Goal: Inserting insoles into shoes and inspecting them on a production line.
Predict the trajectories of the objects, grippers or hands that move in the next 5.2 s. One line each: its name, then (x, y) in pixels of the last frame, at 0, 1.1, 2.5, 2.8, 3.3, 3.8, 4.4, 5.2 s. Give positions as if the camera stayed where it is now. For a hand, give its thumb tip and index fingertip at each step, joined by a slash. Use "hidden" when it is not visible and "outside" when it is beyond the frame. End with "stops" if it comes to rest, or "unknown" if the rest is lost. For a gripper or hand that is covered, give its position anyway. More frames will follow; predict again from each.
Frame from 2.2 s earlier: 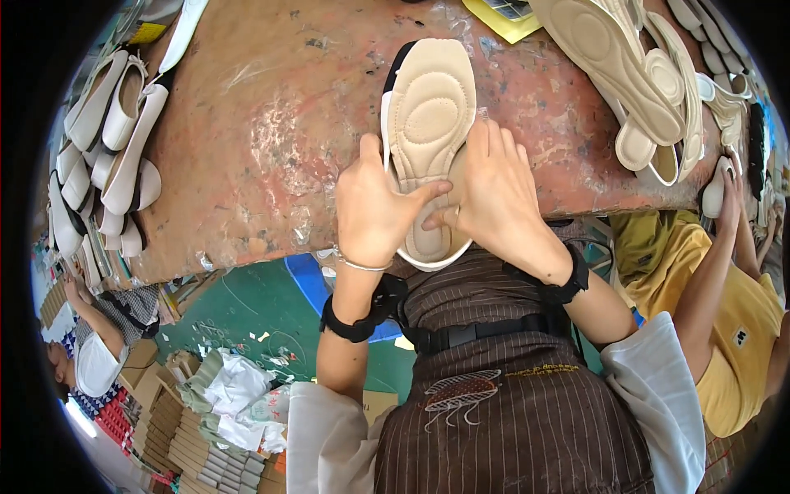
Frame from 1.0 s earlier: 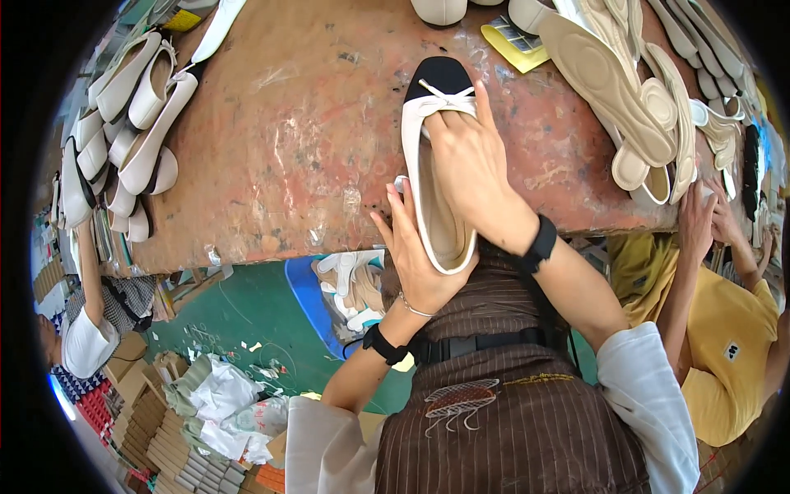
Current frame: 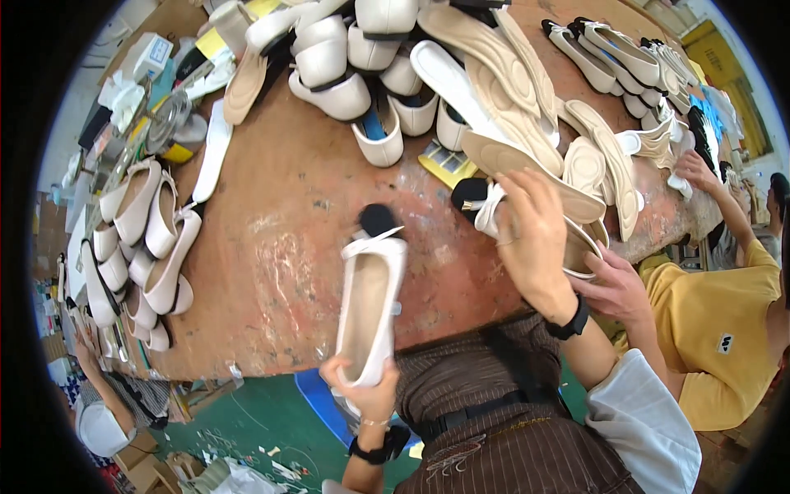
cream flat shoe with black toe: (370, 303) (272, 321) hidden (260, 325) stops
cream flat shoe with black toe: (531, 228) (229, 285) hidden (233, 310) stops
cream flat shoe with black toe: hidden hidden (273, 137) (398, 303) (395, 311) (390, 311) (389, 310) (421, 276)
beige padded insole: (533, 173) (667, 204) (556, 258) (541, 223) (419, 307) (409, 309) (408, 303) (422, 285)
left hand: (384, 361)/(348, 360) (244, 324)/(221, 291) (251, 145)/(247, 174) (362, 366)/(351, 367) (401, 361)/(305, 343) (401, 370)/(309, 332) (361, 347)/(348, 337) (462, 350)/(446, 326)
right hand: (512, 205)/(506, 176) (687, 233)/(679, 185) (596, 211)/(534, 194) (550, 231)/(527, 190) (389, 354)/(367, 342) (382, 358)/(366, 347) (399, 334)/(382, 326) (421, 281)/(408, 256)

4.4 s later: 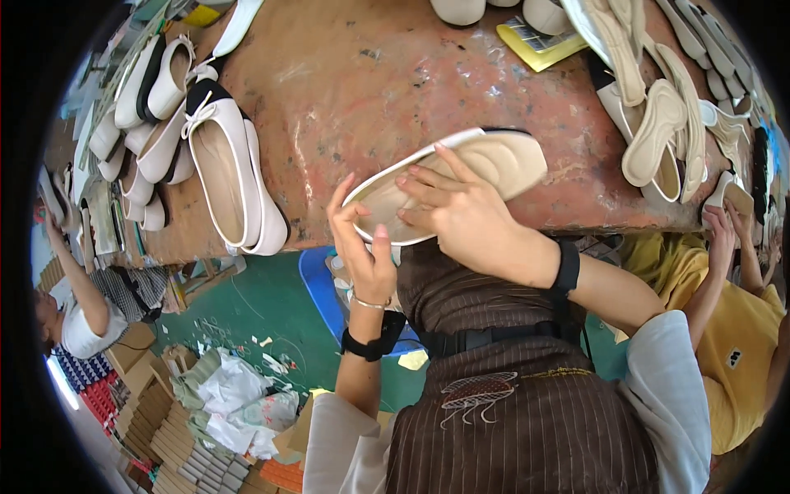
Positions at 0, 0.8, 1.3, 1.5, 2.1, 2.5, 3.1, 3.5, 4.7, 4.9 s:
cream flat shoe with black toe: (432, 185) (475, 153) (473, 153) (479, 152) (465, 157) (199, 179) (200, 163) stops
beige padded insole: (454, 183) (475, 165) (471, 171) (476, 171) (462, 171) (195, 186) (196, 179) stops
cream flat shoe with black toe: outside outside outside outside outside outside outside (423, 16) (420, 184) (424, 183)
beige padded insole: (654, 131) (654, 131) (654, 131) (654, 131) (654, 131) (650, 130) (689, 191) (666, 187) (447, 196) (447, 196)
left hand: (384, 228)/(369, 215) (499, 256)/(489, 224) (492, 265)/(483, 231) (497, 263)/(486, 236) (478, 265)/(472, 239) (231, 235)/(215, 235) (417, 8)/outside (394, 87)/(365, 92) (421, 258)/(295, 221) (410, 259)/(344, 186)
right hand: (432, 220)/(413, 208) (471, 164)/(459, 133) (483, 210)/(481, 156) (478, 168)/(477, 119) (475, 181)/(458, 170) (653, 135)/(672, 123) (713, 191)/(689, 148) (694, 182)/(642, 124) (408, 234)/(388, 221) (403, 254)/(364, 238)

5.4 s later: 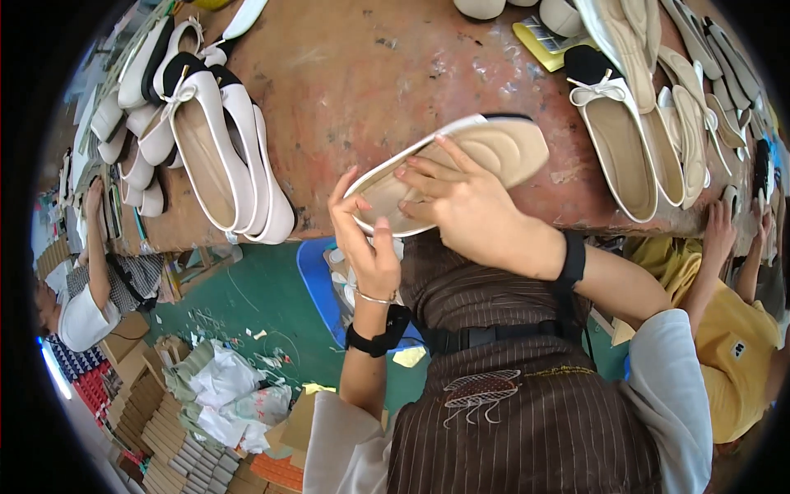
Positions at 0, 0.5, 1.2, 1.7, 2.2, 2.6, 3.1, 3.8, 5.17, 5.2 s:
cream flat shoe with black toe: (432, 173) (467, 136) (464, 135) (471, 142) (459, 155) (474, 155) (470, 153) (475, 147) (182, 143) (174, 137)
beige padded insole: (454, 173) (477, 187) (463, 157) (468, 166) (446, 169) (465, 179) hidden hidden hidden hidden
cream flat shoe with black toe: (614, 136) (614, 136) (614, 136) (614, 136) (596, 142) (638, 94) (411, 152) hidden (156, 158) (149, 153)
cream flat shoe with black toe: (663, 146) (663, 146) (663, 146) (663, 146) (663, 146) (651, 143) (636, 141) (407, 167) (120, 185) (112, 179)
beige padded insole: (244, 16) (244, 16) (244, 16) (244, 16) (244, 16) (244, 16) (244, 16) (244, 16) outside outside
left hand: (386, 214)/(366, 205) (485, 250)/(480, 219) (487, 252)/(482, 225) (497, 247)/(495, 209) (430, 194)/(412, 153) (466, 210)/(433, 159) (448, 209)/(428, 175) (439, 259)/(403, 195) (207, 215)/(163, 238) (247, 194)/(164, 249)
right hand: (441, 213)/(409, 205) (491, 214)/(485, 193) (477, 178)/(472, 129) (460, 130)/(460, 112) (645, 180)/(644, 167) (661, 134)/(658, 123) (622, 184)/(638, 181) (486, 346)/(490, 309) (275, 33)/(266, 28) (274, 31)/(264, 27)

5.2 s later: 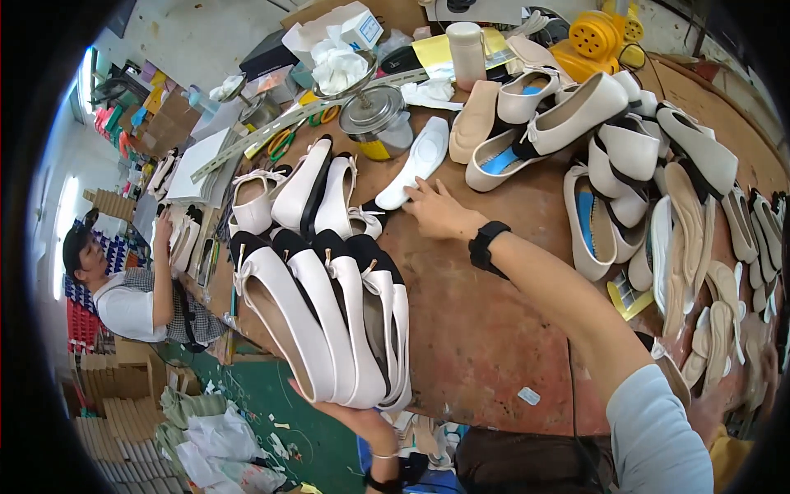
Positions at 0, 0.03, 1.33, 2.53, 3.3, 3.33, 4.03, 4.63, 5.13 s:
cream flat shoe with black toe: (353, 321) (353, 320) (318, 248) stops
cream flat shoe with black toe: (321, 315) (321, 314) (297, 233) stops
cream flat shoe with black toe: (281, 319) (282, 317) (272, 216) stops
cream flat shoe with black toe: (589, 222) (589, 222) (589, 222) (507, 402) (513, 398) (513, 399) (521, 387) (537, 370) (539, 374)
beige padded insole: (416, 163) (416, 162) (660, 419) (538, 409) (523, 404) (523, 405) (531, 402) (540, 394) (538, 396)
left hand: (360, 384)/(298, 368) (399, 385)/(304, 383) (592, 285)/(596, 246) (493, 437)/(420, 408) (485, 448)/(447, 393) (485, 446)/(454, 390) (515, 429)/(499, 408) (534, 431)/(533, 403) (536, 434)/(529, 412)
right hand: (422, 221)/(413, 209) (420, 218)/(411, 206) (674, 385)/(639, 361) (487, 432)/(476, 417) (478, 433)/(459, 420) (477, 434)/(457, 421) (544, 359)/(548, 341) (535, 369)/(532, 339) (534, 401)/(536, 362)

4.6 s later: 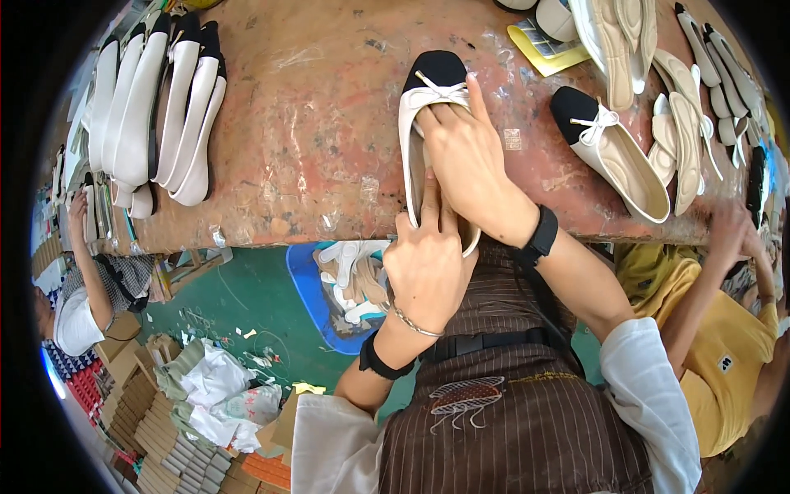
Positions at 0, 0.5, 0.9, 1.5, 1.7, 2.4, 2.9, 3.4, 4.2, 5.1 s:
cream flat shoe with black toe: (438, 148) (441, 147) (433, 151) (430, 167) (437, 216) (263, 156) (269, 149) stops
beige padded insole: (438, 167) (440, 166) (434, 170) (432, 181) (448, 238) hidden hidden hidden hidden hidden
cream flat shoe with black toe: (611, 153) (611, 153) (611, 153) (586, 143) (438, 79) (226, 146) stops
bunch of beige and white insoles: (611, 40) (611, 40) (611, 40) (611, 40) (611, 40) outside (564, 29) (444, 73) (329, 36) (329, 36)
beige padded insole: (646, 15) (646, 15) (646, 15) (646, 15) (646, 15) (632, 7) (624, 36) (576, 44) (553, 158) (474, 166)
cream flat shoe with black toe: hidden hidden hidden outside outside outside outside outside outside (420, 182)
left hand: (462, 239)/(447, 196) (465, 243)/(446, 212) (472, 241)/(449, 206) (412, 199)/(410, 153) (373, 171)/(381, 145) (216, 182)/(186, 164) (584, 20)/(568, 53) (422, 108)/(415, 79) outside (407, 241)/(293, 197)
right hand: (437, 150)/(424, 113) (443, 190)/(428, 130) (426, 135)/(430, 118) (640, 183)/(631, 169) (516, 162)/(521, 140) (603, 67)/(624, 65) (589, 110)/(578, 100) (534, 106)/(554, 44) (557, 129)/(513, 126) (418, 218)/(406, 207)

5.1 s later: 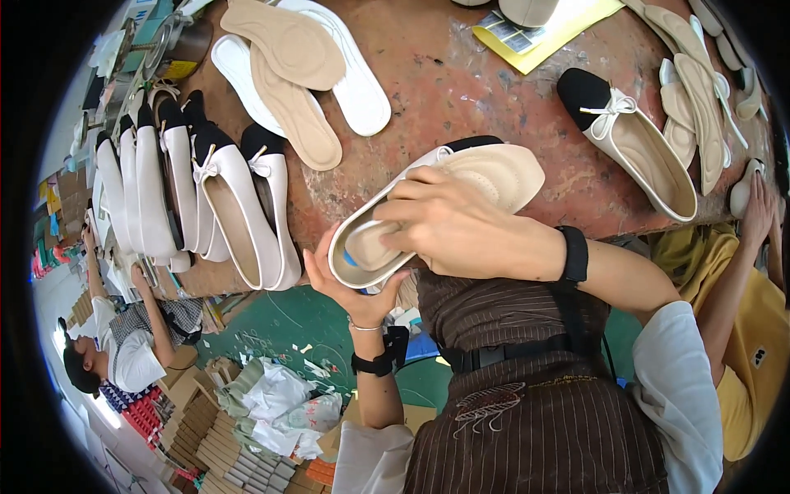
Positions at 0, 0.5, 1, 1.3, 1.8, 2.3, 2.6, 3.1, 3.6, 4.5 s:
beige padded insole: (451, 204) (417, 207) (397, 214) (400, 222) (426, 193) (429, 200) (431, 199) (427, 200) (437, 218) (448, 228)
cream flat shoe with black toe: (413, 216) (410, 213) (411, 211) (406, 214) (440, 181) (440, 174) (444, 172) (443, 177) stops
cream flat shoe with black toe: (627, 144) (627, 144) (627, 144) (627, 144) (627, 144) (627, 144) (627, 144) (627, 144) (625, 127) (601, 111)
cream flat shoe with black toe: hidden hidden hidden hidden hidden hidden hidden (761, 181) (734, 154) (677, 115)
left hand: (416, 268)/(301, 249) (418, 272)/(293, 257) (397, 286)/(339, 228) (368, 259)/(355, 244) (485, 265)/(451, 228) (487, 261)/(462, 217) (485, 261)/(459, 215) (488, 269)/(465, 232) (454, 243)/(396, 200) (455, 236)/(398, 187)
right hand: (420, 249)/(406, 240) (403, 251)/(392, 241) (397, 271)/(367, 262) (410, 254)/(394, 245) (424, 119)/(423, 91) (437, 172)/(420, 144) (444, 167)/(431, 123) (434, 184)/(416, 137) (601, 173)/(583, 141) (661, 202)/(663, 141)

